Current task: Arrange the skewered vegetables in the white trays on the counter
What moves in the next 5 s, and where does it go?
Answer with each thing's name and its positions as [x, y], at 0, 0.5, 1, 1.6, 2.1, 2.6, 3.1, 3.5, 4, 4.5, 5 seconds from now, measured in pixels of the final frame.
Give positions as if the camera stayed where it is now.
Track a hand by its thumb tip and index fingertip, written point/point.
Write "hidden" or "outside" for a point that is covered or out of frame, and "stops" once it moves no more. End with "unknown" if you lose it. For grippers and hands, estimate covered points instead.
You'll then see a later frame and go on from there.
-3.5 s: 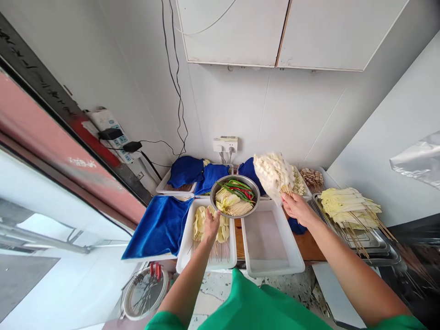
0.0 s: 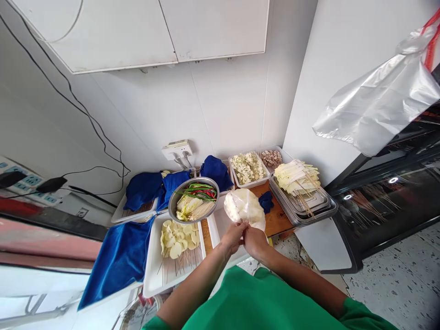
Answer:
bunch of cabbage skewers: [244, 209] [249, 212] [246, 209] [244, 208] [245, 207] [241, 209] [238, 208] [241, 205] [245, 201] [256, 214] [249, 221]
clear plastic bag: [246, 210] [251, 212] [247, 215] [246, 216] [245, 215] [242, 216] [240, 215] [243, 212] [248, 208] [256, 230] [248, 234]
left hand: [252, 220]/[250, 226] [251, 228]/[249, 229] [242, 227]/[241, 234] [238, 226]/[238, 234] [237, 226]/[237, 232] [233, 228]/[235, 233] [230, 224]/[232, 228] unknown

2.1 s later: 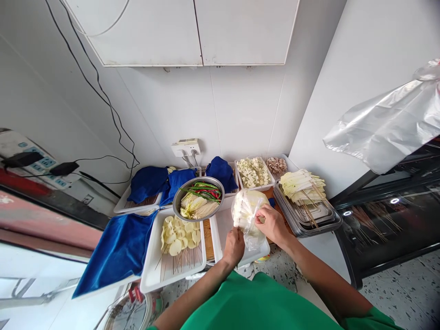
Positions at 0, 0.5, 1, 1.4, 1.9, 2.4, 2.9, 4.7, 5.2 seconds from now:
bunch of cabbage skewers: [250, 211] [246, 213] [242, 211] [246, 209] [252, 205] [261, 219] [253, 225] [245, 234] [249, 237]
clear plastic bag: [250, 219] [247, 220] [244, 219] [248, 216] [254, 212] [261, 235] [252, 239] [239, 234] [247, 238]
right hand: [259, 219]/[257, 221] [261, 214]/[262, 213] [264, 227]/[263, 236] [277, 249]/[273, 237] [281, 226]/[278, 228] [252, 211]/[247, 211] [262, 216]/[258, 208] [253, 243]/[259, 211] [274, 218]/[272, 220]

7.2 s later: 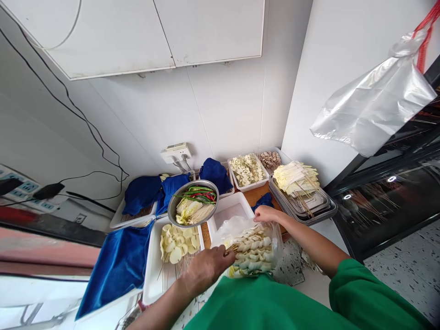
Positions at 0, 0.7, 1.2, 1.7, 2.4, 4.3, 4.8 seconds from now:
bunch of cabbage skewers: [252, 251] [243, 245] [239, 240] [234, 224] [237, 216] [232, 221] [232, 221]
clear plastic bag: [256, 246] [265, 246] [264, 244] [258, 248] [303, 278] [286, 233] [284, 224]
left hand: [218, 261]/[229, 256] [209, 259]/[220, 254] [209, 259]/[217, 248] [215, 242]/[215, 244] [232, 234]/[227, 236] [223, 235]/[225, 236] unknown
right hand: [255, 223]/[262, 221] [257, 222]/[257, 219] [268, 213]/[270, 221] [262, 222]/[266, 229] [329, 291]/[331, 287] [302, 240]/[304, 249] [303, 232]/[302, 237]

